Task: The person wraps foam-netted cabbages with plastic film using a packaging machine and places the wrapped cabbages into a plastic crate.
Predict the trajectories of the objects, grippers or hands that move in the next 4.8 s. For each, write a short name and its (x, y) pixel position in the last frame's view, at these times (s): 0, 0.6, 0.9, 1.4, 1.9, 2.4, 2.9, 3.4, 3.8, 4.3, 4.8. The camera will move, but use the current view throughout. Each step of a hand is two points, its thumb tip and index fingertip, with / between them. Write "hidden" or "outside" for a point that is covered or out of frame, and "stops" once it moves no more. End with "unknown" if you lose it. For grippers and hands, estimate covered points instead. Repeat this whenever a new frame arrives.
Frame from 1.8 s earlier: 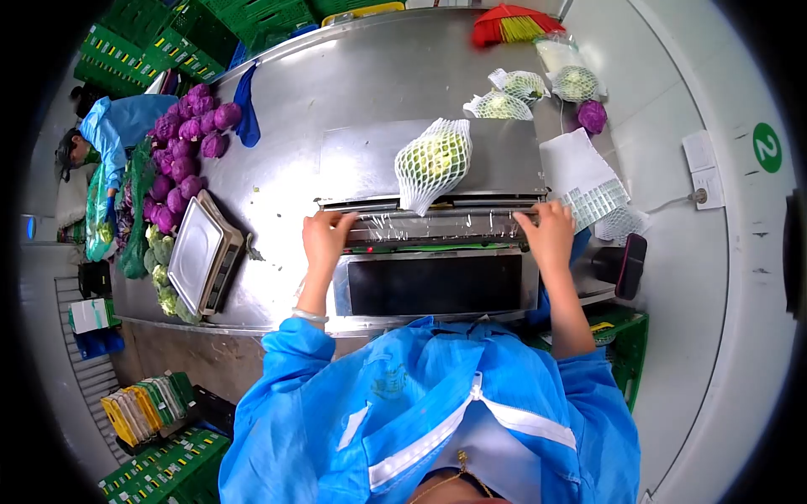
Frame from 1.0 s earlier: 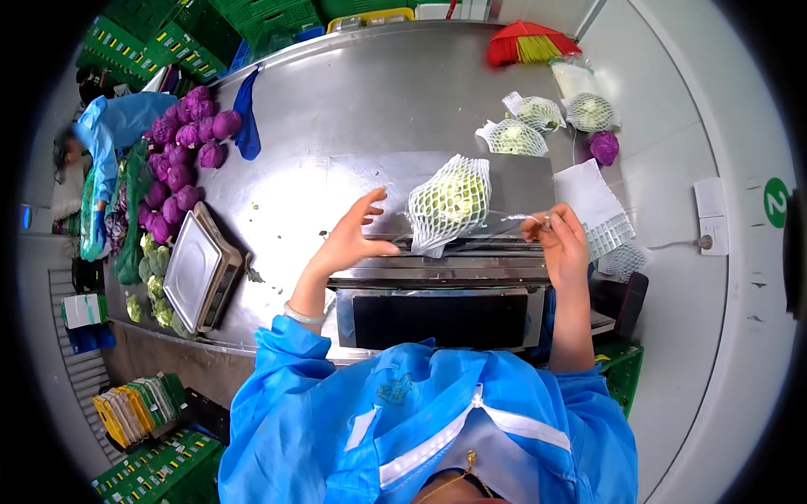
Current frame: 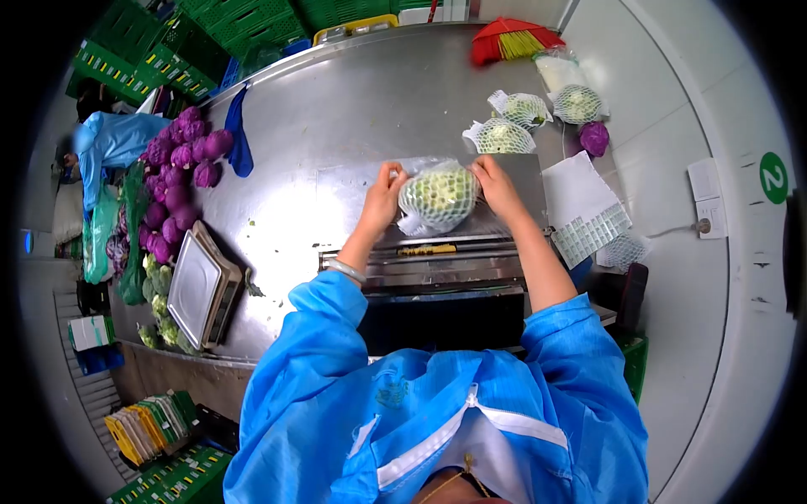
cabbage in white foam net: (439, 195) (448, 301) (453, 337) (451, 337) (444, 425) (521, 454) (598, 424) (567, 395) stops
cabbage in white foam net: (522, 110) (522, 110) (522, 110) (522, 110) (522, 110) (522, 110) (522, 110) (522, 110) (528, 112) (506, 105) (434, 192)
clear plastic wrap film: (439, 189) (454, 277) (452, 293) (443, 265) stops
left hand: (404, 175)/(399, 171) (427, 304)/(430, 277) (408, 320)/(430, 337) (399, 318)/(391, 323) (454, 367)/(449, 370) (539, 401)/(530, 414) (603, 427)/(598, 403) (599, 246)/(603, 234) (533, 131)/(533, 95) (490, 126)/(513, 100) (408, 245)/(393, 202)
right hand: (472, 165)/(473, 163) (485, 312)/(495, 296) (491, 340)/(497, 358) (502, 323)/(506, 334) (470, 407)/(458, 405) (550, 470)/(565, 439) (583, 439)/(610, 425) (560, 407)/(583, 398) (578, 408)/(598, 408) (588, 304)/(597, 289) (491, 261)/(494, 223)

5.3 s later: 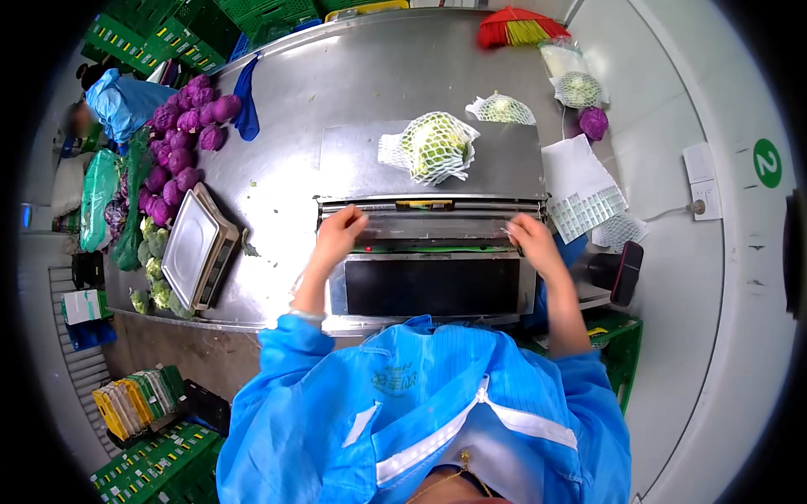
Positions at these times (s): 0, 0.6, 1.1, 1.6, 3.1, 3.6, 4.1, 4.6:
cabbage in white foam net: (435, 147) (436, 142) (445, 244) (448, 289) (516, 433) (599, 428) (567, 408) (550, 396)
clear plastic wrap film: (435, 229) (439, 156) (442, 232) (435, 228) stops
left hand: (366, 222)/(361, 227) (420, 153)/(409, 123) (430, 234)/(432, 222) (388, 281)/(393, 293) (531, 377)/(524, 393) (599, 404)/(594, 397) (557, 379)/(572, 398) (557, 375)/(568, 385)
right hand: (509, 225)/(513, 234) (469, 136)/(474, 136) (480, 276)/(487, 264) (482, 286)/(481, 306) (529, 427)/(531, 404) (575, 431)/(599, 425) (541, 419)/(565, 399) (531, 417)/(555, 393)

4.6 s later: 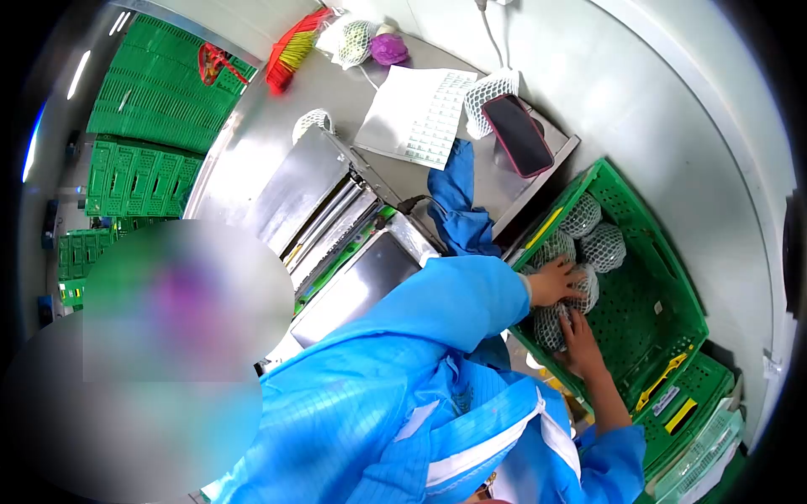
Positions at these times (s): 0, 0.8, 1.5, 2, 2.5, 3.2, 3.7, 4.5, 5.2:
cabbage in white foam net: (313, 125) (313, 125) (300, 132) (277, 229) (280, 219) (280, 219) (267, 246) (357, 311) (360, 396)
clear plastic wrap film: (324, 262) (324, 262) (324, 262) (324, 262) (321, 263) (269, 199) (285, 249) (316, 264) (316, 264)
left hand: (561, 292)/(583, 292) (414, 132)/(419, 112) (281, 130)/(287, 125) (249, 237)/(249, 204) (262, 306)/(259, 311) (224, 233)/(227, 234) (235, 267)/(248, 245) (301, 329)/(311, 339) (356, 335)/(360, 350)
right hand: (556, 357)/(563, 317) (554, 311)/(561, 297) (408, 274)/(399, 263) (276, 243)/(256, 215) (328, 227)/(334, 210) (255, 180)/(261, 174) (243, 233)/(266, 230) (371, 281)/(389, 291) (328, 375)/(330, 370)

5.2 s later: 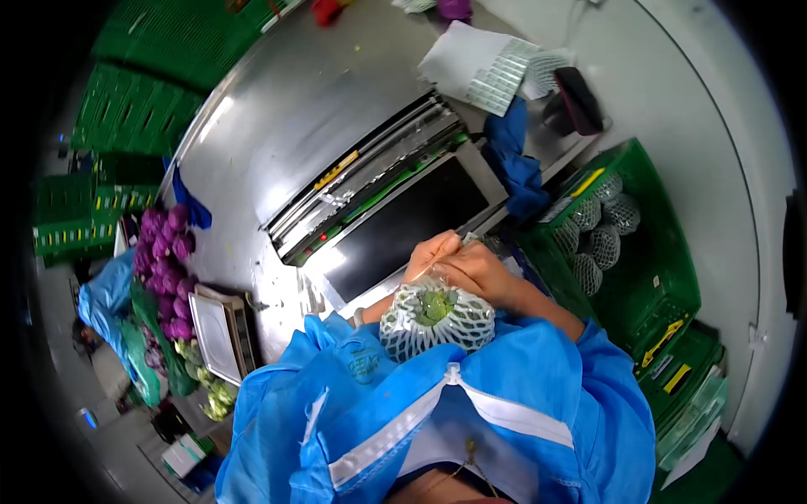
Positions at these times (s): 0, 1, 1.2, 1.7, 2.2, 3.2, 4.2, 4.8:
cabbage in white foam net: (436, 320) (643, 258) (623, 249) (627, 258) (644, 235) hidden hidden hidden
cabbage in white foam net: (543, 73) (543, 73) (543, 73) (555, 68) outside (314, 128) stops
clear plastic wrap film: (366, 180) (366, 180) (366, 180) (366, 180) (366, 180) (366, 180) (343, 173) (342, 144)
left hand: (456, 239)/(452, 259) (639, 246)/(656, 219) (593, 149)/(597, 135) (556, 73)/(580, 61) (530, 14)/outside (279, 171)/(261, 160) (252, 206)/(253, 213) (322, 151)/(298, 122)
right hand: (437, 278)/(431, 276) (662, 261)/(671, 265) (637, 242)/(650, 243) (642, 246)/(659, 255) (657, 205)/(673, 201) (355, 121)/(356, 79) (417, 90)/(419, 101) (344, 134)/(344, 102)

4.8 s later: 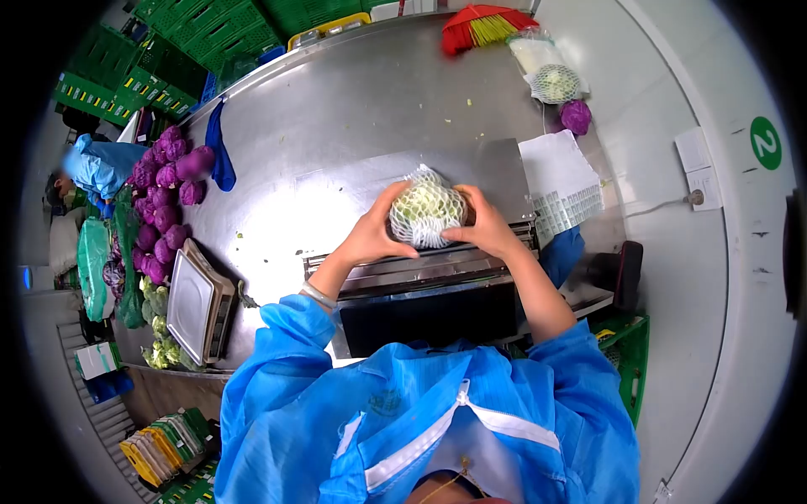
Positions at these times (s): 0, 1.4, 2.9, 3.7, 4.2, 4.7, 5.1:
cabbage in white foam net: (426, 210) (453, 357) (591, 427) (573, 411) stops
cabbage in white foam net: (555, 83) (555, 83) (555, 83) (560, 84) (548, 76) (431, 189) (427, 182)
clear plastic wrap film: (426, 220) (434, 262) (434, 262) (434, 262) (434, 262) (434, 262) (420, 259)
left hand: (417, 237)/(405, 185) (436, 330)/(436, 328) (599, 434)/(620, 414) (557, 91)/(564, 75) (556, 79)/(560, 67) (437, 194)/(436, 170) (331, 242)/(323, 242)
right hand: (444, 230)/(456, 188) (472, 349)/(468, 341) (596, 431)/(599, 430) (565, 378)/(584, 372) (542, 380)/(559, 367) (577, 306)/(577, 300) (512, 244)/(523, 233)

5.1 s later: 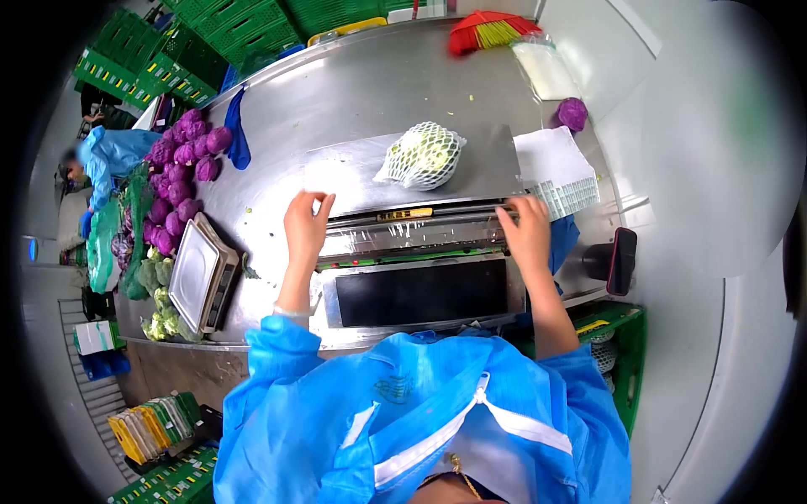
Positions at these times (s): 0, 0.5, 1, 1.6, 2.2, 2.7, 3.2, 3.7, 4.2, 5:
cabbage in white foam net: (425, 156) (425, 156) (422, 162) (417, 282) (414, 300) (415, 321) (421, 396) (523, 450) (582, 451) (546, 427)
clear plastic wrap film: (416, 232) (425, 223) (429, 174) (409, 254) (408, 235) (408, 235) (408, 235) hidden hidden hidden
left hand: (333, 199)/(326, 199) (324, 205)/(322, 219) (397, 176)/(397, 147) (387, 269)/(407, 281) (362, 290)/(369, 306) (396, 309)/(391, 303) (453, 364)/(444, 369) (560, 402)/(560, 416) (566, 439)/(583, 423) (556, 417)/(580, 418)
right hand: (499, 210)/(510, 202) (525, 209)/(524, 219) (450, 162)/(458, 152) (447, 298)/(473, 299) (482, 292)/(474, 310) (434, 311)/(431, 302) (420, 409)/(413, 390) (530, 476)/(542, 447) (576, 466)/(595, 447) (542, 440)/(557, 425)

